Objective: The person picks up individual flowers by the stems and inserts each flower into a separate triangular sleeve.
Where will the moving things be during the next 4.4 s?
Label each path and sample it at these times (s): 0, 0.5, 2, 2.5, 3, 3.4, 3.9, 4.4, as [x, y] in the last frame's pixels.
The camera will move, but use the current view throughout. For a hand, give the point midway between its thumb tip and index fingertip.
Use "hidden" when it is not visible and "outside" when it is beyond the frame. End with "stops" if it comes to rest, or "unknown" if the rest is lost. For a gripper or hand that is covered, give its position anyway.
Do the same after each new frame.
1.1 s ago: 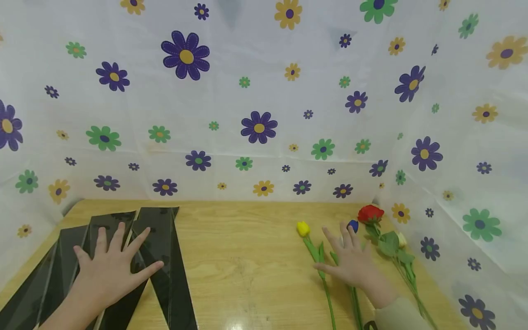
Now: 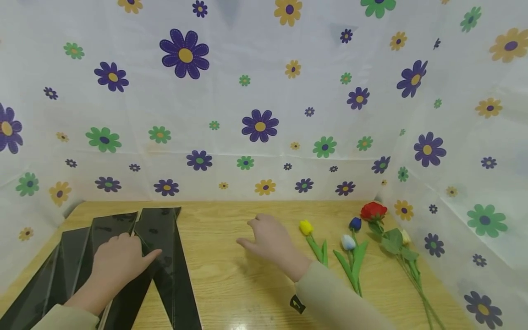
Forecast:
black triangular flower sleeve: [172, 269] [172, 269] [184, 276] [175, 270] [184, 260] [192, 255] [203, 245] [200, 262]
left hand: [147, 254] [159, 255] [192, 244] [184, 240] [180, 245] [180, 243] [185, 234] [209, 222]
right hand: [237, 229] [210, 232] [207, 217] [224, 210] [237, 216] [252, 216] [259, 221] [251, 229]

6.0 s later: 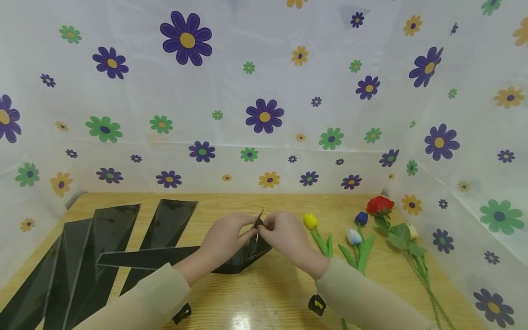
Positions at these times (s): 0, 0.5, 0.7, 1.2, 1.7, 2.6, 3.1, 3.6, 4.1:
black triangular flower sleeve: [213, 261] [208, 272] [207, 270] [202, 266] [200, 262] [198, 263] stops
left hand: [251, 223] [248, 221] [245, 219] [241, 216] [240, 213] [235, 214] [235, 217] stops
right hand: [252, 226] [252, 224] [254, 224] [258, 228] [261, 235] [309, 229] [311, 227] [308, 228] [305, 230]

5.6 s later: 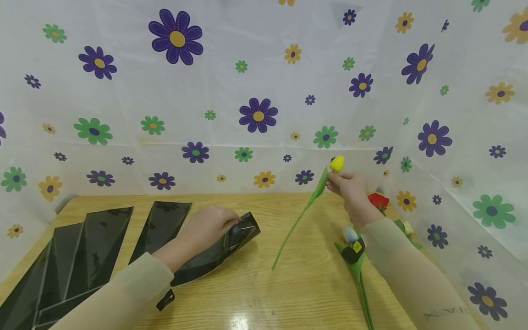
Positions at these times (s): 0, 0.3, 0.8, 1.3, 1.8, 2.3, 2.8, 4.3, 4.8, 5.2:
black triangular flower sleeve: [196, 266] [196, 267] [197, 266] [199, 263] [199, 259] [198, 256] [195, 250] [179, 233] [171, 232] [171, 232]
yellow tulip: [307, 207] [310, 192] [311, 181] [300, 184] [282, 193] [264, 207] [249, 220] [235, 229] [230, 224] [230, 225]
left hand: [232, 220] [232, 221] [234, 219] [237, 213] [237, 209] [237, 205] [237, 205] [243, 209] [237, 203] [238, 203]
right hand: [316, 174] [325, 163] [332, 158] [319, 162] [300, 169] [282, 180] [270, 194] [252, 217] [269, 209] [264, 217]

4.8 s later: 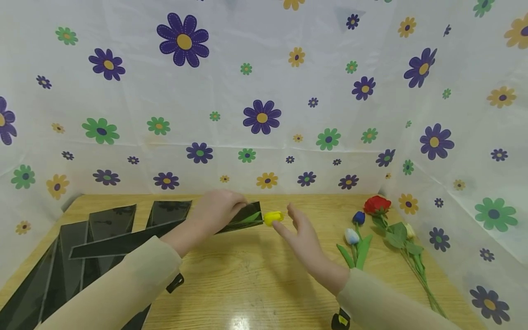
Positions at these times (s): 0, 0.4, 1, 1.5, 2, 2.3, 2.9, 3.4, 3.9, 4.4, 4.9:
black triangular flower sleeve: [175, 231] [175, 230] [172, 234] [196, 245] [171, 226] [196, 246] [178, 226] [176, 229] [182, 215] [175, 233] [179, 225]
yellow tulip: [234, 223] [234, 223] [235, 226] [236, 229] [235, 223] [236, 230] [235, 224] [236, 226] [237, 226] [230, 236] [231, 232]
left hand: [240, 203] [241, 203] [244, 208] [247, 207] [247, 205] [245, 205] [245, 211] [245, 212] [250, 213] [246, 212] [247, 206]

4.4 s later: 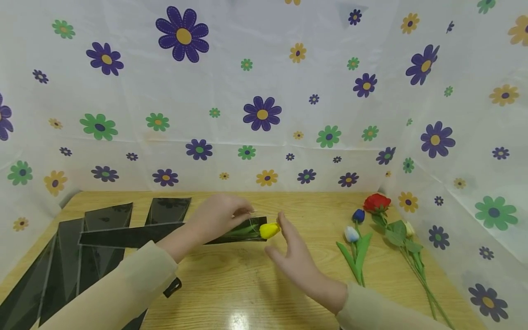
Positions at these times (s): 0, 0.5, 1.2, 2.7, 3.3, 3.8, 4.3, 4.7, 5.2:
black triangular flower sleeve: [174, 230] [179, 223] [174, 232] [184, 216] [199, 255] [207, 249] [210, 254] [206, 250] [202, 251]
yellow tulip: [230, 234] [231, 230] [229, 235] [231, 225] [232, 231] [238, 225] [241, 229] [243, 226] [242, 221]
left hand: [246, 209] [247, 204] [246, 213] [245, 202] [246, 200] [253, 193] [258, 201] [237, 195] [217, 219]
right hand: [265, 223] [259, 230] [257, 227] [254, 228] [265, 216] [249, 226] [239, 223] [245, 222] [247, 215]

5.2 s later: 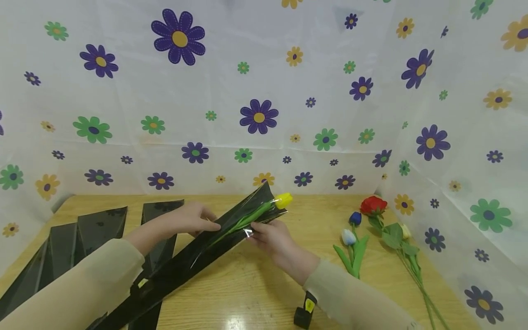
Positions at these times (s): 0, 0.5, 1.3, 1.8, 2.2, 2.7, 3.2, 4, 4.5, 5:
black triangular flower sleeve: [198, 255] [204, 259] [233, 265] [215, 265] [204, 262] [198, 265] [195, 265] [196, 269] stops
yellow tulip: [238, 225] [238, 223] [231, 238] [219, 236] [210, 235] [207, 238] [203, 238] [209, 225] stops
left hand: [213, 223] [217, 226] [213, 239] [200, 239] [190, 241] [186, 242] [181, 244] [151, 231] [149, 241] [151, 243]
right hand: [244, 219] [241, 214] [229, 223] [221, 225] [213, 225] [212, 228] [208, 227] [198, 217] [173, 235] [173, 241]

